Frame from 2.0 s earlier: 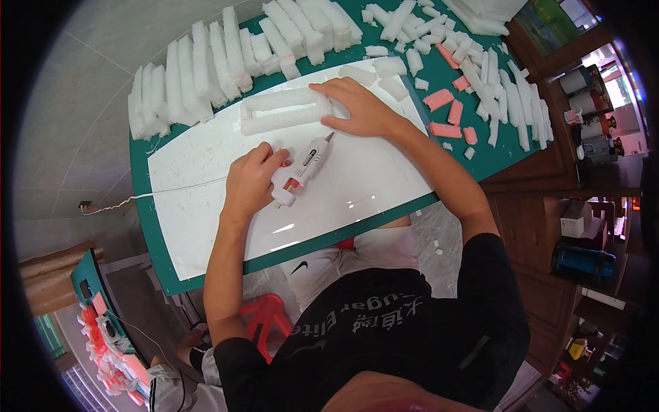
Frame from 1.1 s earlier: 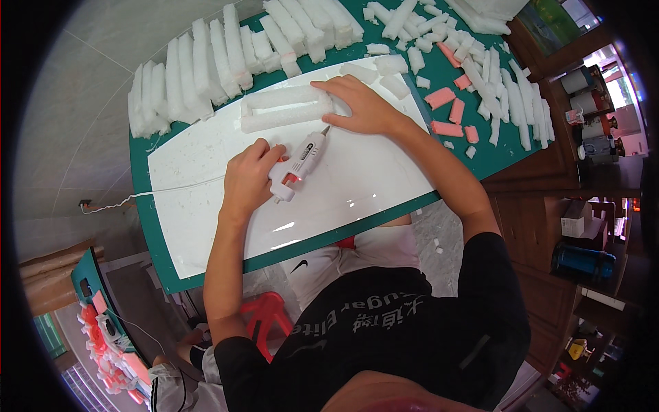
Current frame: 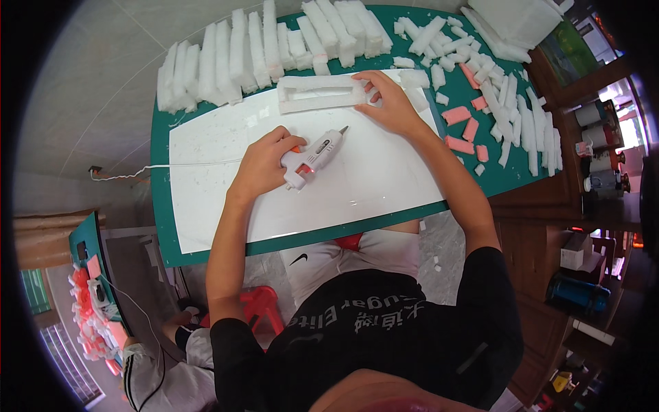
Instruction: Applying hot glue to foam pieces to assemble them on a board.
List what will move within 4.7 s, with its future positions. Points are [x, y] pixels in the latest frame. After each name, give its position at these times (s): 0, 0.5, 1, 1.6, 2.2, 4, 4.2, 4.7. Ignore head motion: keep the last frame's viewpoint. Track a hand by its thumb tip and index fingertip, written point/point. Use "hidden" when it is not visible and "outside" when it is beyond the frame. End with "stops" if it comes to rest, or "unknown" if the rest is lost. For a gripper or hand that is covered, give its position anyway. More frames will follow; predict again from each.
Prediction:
left hand: [293, 166]/[300, 144] [270, 167]/[284, 144] [267, 104]/[268, 95] [277, 107]/[275, 101] [250, 98]/[255, 90] [269, 104]/[272, 97] [269, 106]/[273, 99] [264, 100]/[263, 90]
right hand: [358, 108]/[353, 79] [360, 96]/[353, 71] [353, 95]/[344, 73] [354, 101]/[351, 83] [360, 101]/[356, 82] stops

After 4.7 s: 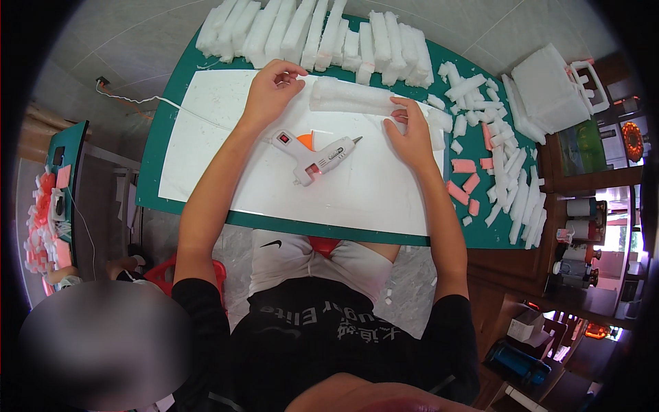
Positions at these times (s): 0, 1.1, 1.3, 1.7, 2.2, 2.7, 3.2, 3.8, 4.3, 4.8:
left hand: [300, 81]/[302, 72] [298, 83]/[301, 69] [296, 83]/[301, 68] [295, 83]/[299, 71] [295, 85]/[303, 76] [306, 90]/[305, 88] [306, 89]/[305, 86] [300, 82]/[298, 80] [307, 89]/[305, 86] [308, 87]/[306, 86]

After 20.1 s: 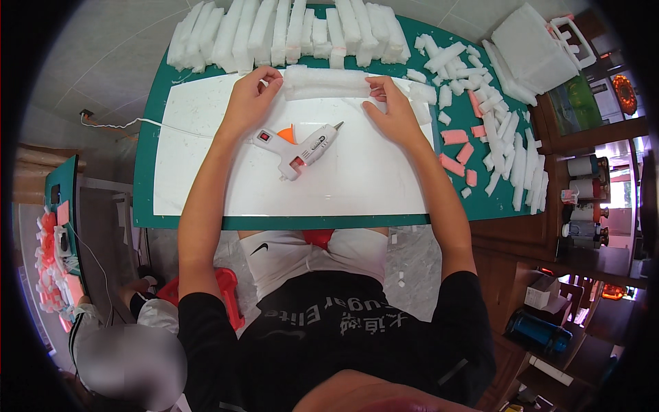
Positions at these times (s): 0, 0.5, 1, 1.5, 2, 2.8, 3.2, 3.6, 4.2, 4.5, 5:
glued white foam frame: [326, 83] [326, 83] [325, 83] [328, 85] [328, 79] [445, 34] [424, 25] [411, 35] stops
left hand: [277, 79]/[276, 79] [270, 73]/[270, 73] [268, 73]/[268, 72] [278, 82]/[287, 70] [276, 75]/[283, 66] [257, 61]/[258, 57] [260, 66]/[262, 62] [263, 68]/[265, 65] [268, 72]/[270, 69] stops

